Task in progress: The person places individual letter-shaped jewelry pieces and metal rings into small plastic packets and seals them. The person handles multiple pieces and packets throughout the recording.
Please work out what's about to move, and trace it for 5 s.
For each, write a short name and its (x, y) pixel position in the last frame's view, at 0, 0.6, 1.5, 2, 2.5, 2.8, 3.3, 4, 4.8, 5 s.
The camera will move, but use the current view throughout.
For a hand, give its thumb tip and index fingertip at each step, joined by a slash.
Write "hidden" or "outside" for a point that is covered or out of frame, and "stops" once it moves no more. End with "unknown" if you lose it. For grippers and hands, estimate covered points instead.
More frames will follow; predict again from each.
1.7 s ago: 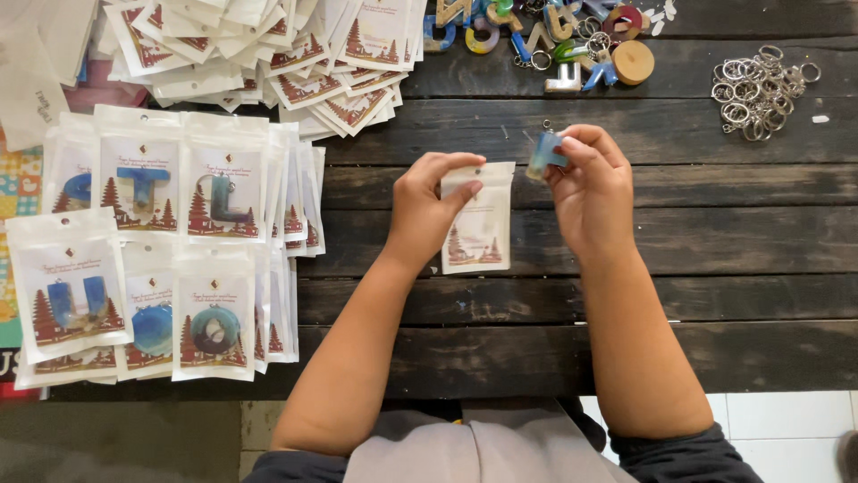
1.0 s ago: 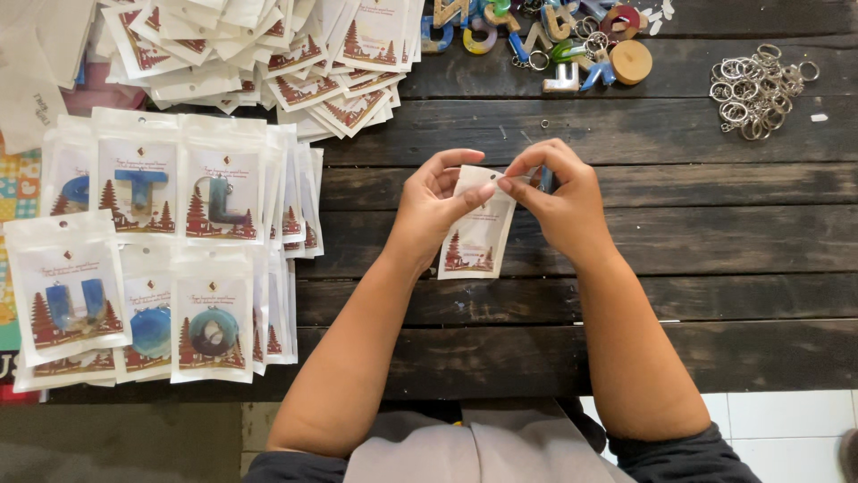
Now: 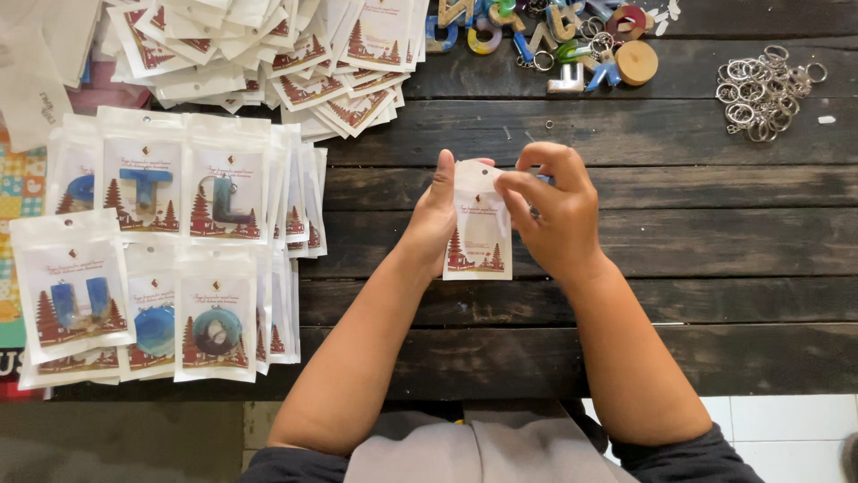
blue resin letter F: (543, 181) (545, 175) (547, 166) (516, 165) (504, 185) (497, 203) (488, 210) (484, 223) (487, 243) (492, 237)
left hand: (440, 154)/(496, 164) (454, 154)/(504, 171) (469, 160)/(507, 172) (480, 168)/(520, 181) (486, 171)/(525, 183) (475, 164)/(514, 173) (464, 156)/(507, 155) (455, 158)/(495, 161) (475, 164)/(503, 167) (467, 160)/(507, 173)
right hand: (504, 176)/(504, 185) (499, 194)/(501, 193) (552, 169)/(538, 139) (527, 164)/(543, 153) (511, 178)/(527, 168) (511, 175)/(513, 188) (489, 214)/(507, 191) (483, 202)/(508, 201) (485, 215)/(517, 233) (490, 217)/(514, 219)

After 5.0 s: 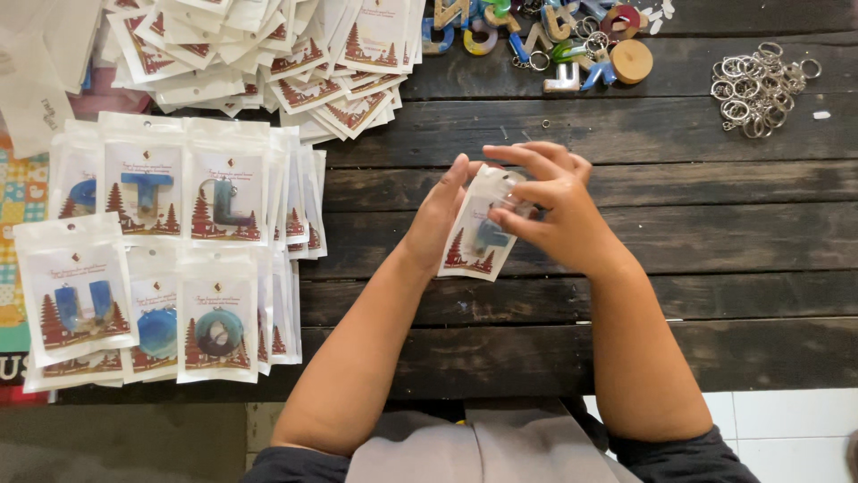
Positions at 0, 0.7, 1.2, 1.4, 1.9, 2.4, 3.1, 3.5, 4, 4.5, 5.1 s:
white printed zip packet: (481, 224) (488, 220) (493, 192) (501, 199) (494, 193) (498, 201) (496, 204) (486, 206) (480, 205) (489, 199) (487, 189)
blue resin letter F: (491, 235) (487, 230) (490, 214) (502, 217) (498, 212) (505, 217) (500, 221) (492, 224) (487, 223) (496, 217) (491, 207)
left hand: (465, 159)/(504, 171) (484, 173)/(526, 211) (465, 142)/(533, 174) (481, 164)/(510, 177) (499, 183)/(500, 176) (500, 178)/(496, 167) (492, 174)/(491, 174) (494, 181)/(478, 168) (482, 170)/(479, 170) (457, 163)/(471, 151) (458, 161)/(462, 160)
right hand: (489, 216)/(513, 217) (495, 206)/(511, 227) (525, 170)/(547, 125) (524, 159)/(528, 159) (528, 152)/(525, 158) (496, 166)/(506, 170) (515, 161)/(508, 165) (500, 165)/(493, 175) (498, 159)/(504, 169) (525, 155)/(516, 162) (526, 152)/(521, 153)

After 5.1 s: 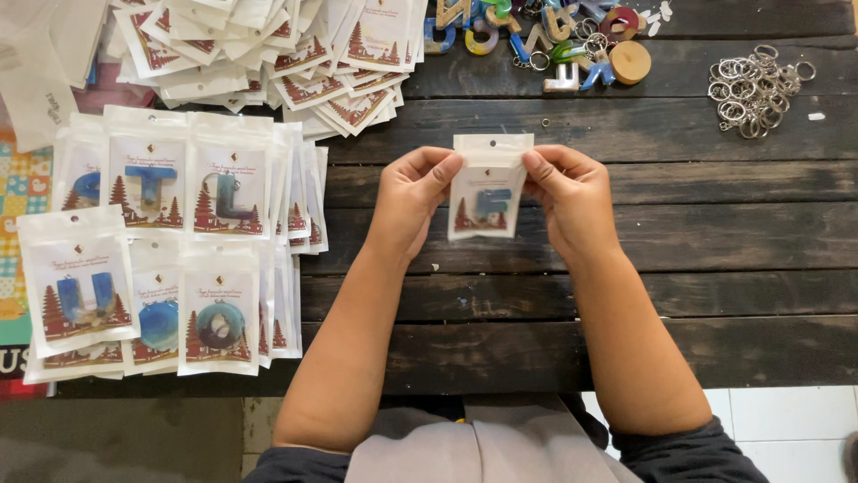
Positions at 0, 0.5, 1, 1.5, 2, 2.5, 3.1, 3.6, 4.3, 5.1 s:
white printed zip packet: (488, 186) (496, 187) (485, 187) (485, 183) (436, 211) (221, 254) (167, 272) (180, 276) (159, 284) (158, 295)
blue resin letter F: (492, 204) (500, 207) (487, 205) (485, 202) (441, 230) (231, 264) (178, 290) (194, 289) (167, 300) (166, 303)
left hand: (459, 158)/(463, 157) (466, 165)/(466, 159) (456, 160)/(458, 156) (455, 163)/(451, 150) (384, 237)/(369, 184) (34, 368)/(10, 340) (140, 380)/(46, 339) (121, 383)/(36, 349) (92, 356)/(52, 346) (400, 91)/(379, 44)
right hand: (526, 150)/(522, 151) (537, 147)/(532, 151) (530, 154)/(530, 154) (520, 162)/(524, 156) (466, 194)/(463, 161) (213, 228)/(207, 194) (137, 255)/(122, 236) (159, 258)/(154, 248) (172, 248)/(158, 246) (422, 68)/(405, 44)

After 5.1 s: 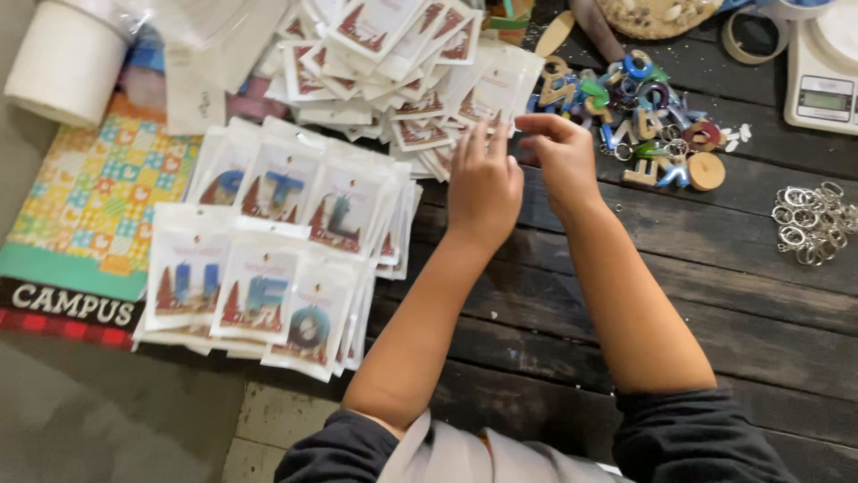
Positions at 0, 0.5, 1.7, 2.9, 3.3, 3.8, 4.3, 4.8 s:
white printed zip packet: (497, 87) (504, 83) (549, 289) (539, 305) stops
blue and beige letter Z keychain: (607, 136) (607, 136) (607, 136) (607, 136) (614, 145) (625, 161) (640, 182) (577, 280)
left hand: (509, 161)/(503, 121) (518, 159)/(501, 118) (531, 321)/(529, 284) (600, 204)/(616, 185) (620, 155)/(619, 129) (608, 145)/(626, 137) (632, 186)/(635, 172) (566, 276)/(568, 250)
right hand: (527, 142)/(518, 120) (511, 94)/(530, 68) (555, 308)/(567, 289) (633, 210)/(634, 196) (640, 150)/(638, 117) (646, 148)/(642, 136) (646, 200)/(658, 196) (585, 309)/(578, 312)

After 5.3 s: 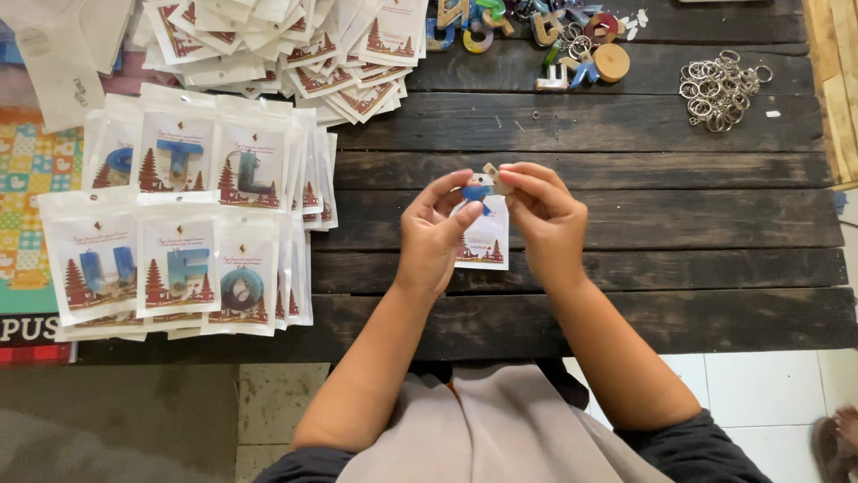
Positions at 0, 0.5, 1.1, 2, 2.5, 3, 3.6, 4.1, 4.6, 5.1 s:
white printed zip packet: (483, 228) (483, 228) (483, 228) (483, 228) (483, 228) (483, 228) (492, 211) (488, 215) (488, 239) (486, 222)
blue and beige letter Z keychain: (484, 186) (488, 184) (495, 181) (490, 195) (491, 196) (505, 188) (535, 166) (553, 166) (542, 190) hidden
left hand: (484, 206)/(468, 174) (490, 202)/(479, 183) (478, 178)/(473, 155) (481, 190)/(488, 171) (488, 191)/(484, 171) (464, 179)/(456, 157) (492, 197)/(475, 164) (472, 176)/(489, 149) (463, 167)/(514, 179) (484, 164)/(524, 175)
right hand: (503, 196)/(503, 176) (498, 182)/(503, 165) (509, 181)/(510, 188) (500, 189)/(491, 170) (509, 180)/(501, 174) (516, 184)/(517, 169) (549, 161)/(546, 146) (567, 157)/(559, 145) (504, 189)/(507, 177) (508, 177)/(514, 177)

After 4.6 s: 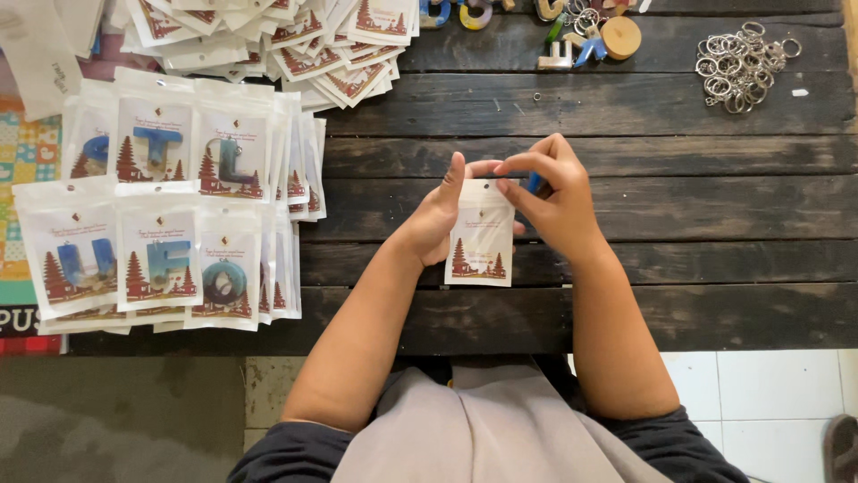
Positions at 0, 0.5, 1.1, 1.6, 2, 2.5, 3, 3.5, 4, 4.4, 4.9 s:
white printed zip packet: (481, 232) (479, 215) (476, 210) (474, 210) (472, 210) (471, 196) (458, 184) (454, 181) (452, 181) (466, 196) (454, 193)
blue and beige letter Z keychain: (536, 181) hidden hidden (522, 183) (537, 179) (531, 177) (496, 167) (490, 173) (506, 168) (519, 118) (474, 127)
left hand: (452, 157)/(508, 168) (473, 153)/(518, 165) (465, 150)/(511, 159) (464, 156)/(494, 146) (472, 166)/(496, 154) (457, 153)/(489, 143) (434, 138)/(481, 138) (432, 132)/(481, 135) (432, 137)/(468, 134) (451, 152)/(486, 148) (434, 153)/(487, 139)
right hand: (496, 180)/(499, 168) (500, 167)/(507, 168) (503, 162)/(496, 165) (499, 168)/(501, 170) (509, 181)/(512, 176) (537, 175)/(523, 155) (505, 168)/(510, 154) (493, 180)/(494, 152) (513, 173)/(509, 159) (515, 121)/(533, 93) (482, 135)/(494, 113)

